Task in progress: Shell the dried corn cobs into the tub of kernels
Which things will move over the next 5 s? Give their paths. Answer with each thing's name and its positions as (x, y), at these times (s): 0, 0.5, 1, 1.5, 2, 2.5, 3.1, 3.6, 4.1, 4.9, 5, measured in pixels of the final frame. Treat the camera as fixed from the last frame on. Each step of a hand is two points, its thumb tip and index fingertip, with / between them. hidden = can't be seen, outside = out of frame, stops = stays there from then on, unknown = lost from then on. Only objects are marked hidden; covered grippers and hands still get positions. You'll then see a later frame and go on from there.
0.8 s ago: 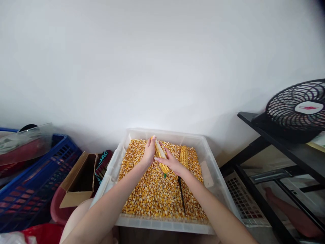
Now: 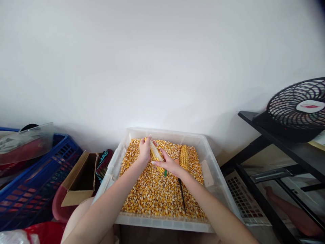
left hand: (151, 136)/(150, 140) (148, 137)/(148, 142) (148, 135)/(148, 140) (144, 136)/(144, 139) (145, 139)/(145, 142) (143, 138)/(144, 140) (143, 140)/(145, 141) (143, 140)/(146, 142) (143, 140)/(146, 142) (149, 135)/(156, 139) (150, 134)/(156, 139)
right hand: (153, 162)/(155, 148) (156, 159)/(154, 149) (155, 156)/(154, 153) (156, 158)/(154, 150) (158, 154)/(154, 156) (155, 157)/(154, 151) (159, 153)/(154, 151) (158, 155)/(154, 150) (158, 156)/(154, 150) (157, 154)/(155, 147) (154, 158)/(154, 146)

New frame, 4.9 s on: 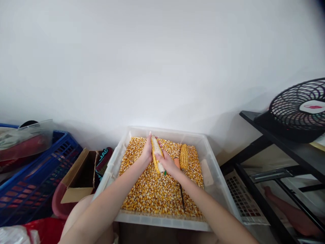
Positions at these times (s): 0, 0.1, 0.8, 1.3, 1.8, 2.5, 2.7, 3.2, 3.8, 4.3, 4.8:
partly shelled corn cob: (157, 154) (156, 153) (155, 153) (157, 160) (156, 162) (157, 162) (157, 162) (156, 165) stops
left hand: (150, 133)/(157, 138) (151, 133)/(157, 137) (153, 131)/(158, 135) (167, 139)/(170, 143) (170, 142)/(169, 147) (167, 139)/(168, 147) (168, 140)/(168, 147) (170, 143)/(168, 150) (170, 142)/(169, 150) (169, 143)/(171, 153) (168, 145)/(169, 157)
right hand: (157, 153)/(155, 146) (154, 156)/(155, 145) (163, 150)/(160, 146) (168, 152)/(168, 153) (167, 153)/(168, 154) (170, 151)/(170, 155) (168, 153)/(168, 153) (167, 154)/(168, 155) (167, 154)/(167, 155) (168, 153)/(169, 157) (168, 158)/(171, 160)

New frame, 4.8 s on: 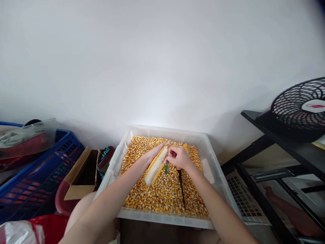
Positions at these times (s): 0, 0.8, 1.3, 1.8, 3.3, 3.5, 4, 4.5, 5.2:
partly shelled corn cob: (156, 165) (157, 164) (156, 165) (161, 160) (161, 149) stops
left hand: (169, 144)/(170, 155) (170, 143)/(171, 151) (170, 142)/(169, 148) unknown
right hand: (169, 157)/(172, 158) (169, 154)/(171, 156) (171, 149)/(173, 155) (168, 144)/(163, 151) (160, 159)/(161, 150) (161, 158)/(161, 149) stops

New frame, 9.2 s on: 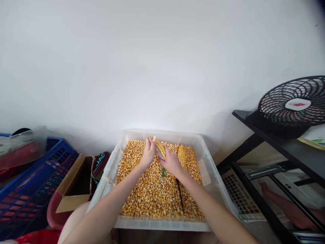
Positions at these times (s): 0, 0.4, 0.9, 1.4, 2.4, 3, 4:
left hand: (155, 138)/(155, 143) (157, 138)/(156, 140) (156, 139)/(156, 139) (158, 139)/(157, 139) (163, 145)/(158, 136) (164, 151)/(162, 140) (164, 147)/(163, 143)

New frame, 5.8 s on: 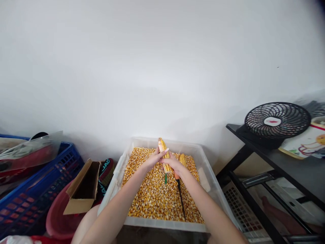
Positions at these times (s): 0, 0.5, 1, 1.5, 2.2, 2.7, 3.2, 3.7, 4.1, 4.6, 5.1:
left hand: (167, 151)/(167, 148) (163, 148)/(162, 146) (167, 154)/(166, 145) (166, 150)/(165, 143) (167, 150)/(165, 141) (166, 150)/(167, 144) (164, 147)/(164, 147) (163, 147)/(164, 148) (164, 147)/(163, 147) (162, 147)/(163, 148) (161, 146)/(163, 147)
right hand: (160, 161)/(160, 151) (161, 161)/(160, 151) (160, 161)/(160, 155) (164, 161)/(162, 151) (164, 163)/(163, 152) (167, 163)/(164, 150) (159, 164)/(162, 150) (160, 162)/(161, 150) (157, 164)/(164, 150) (159, 165)/(161, 150) (158, 169)/(162, 149)

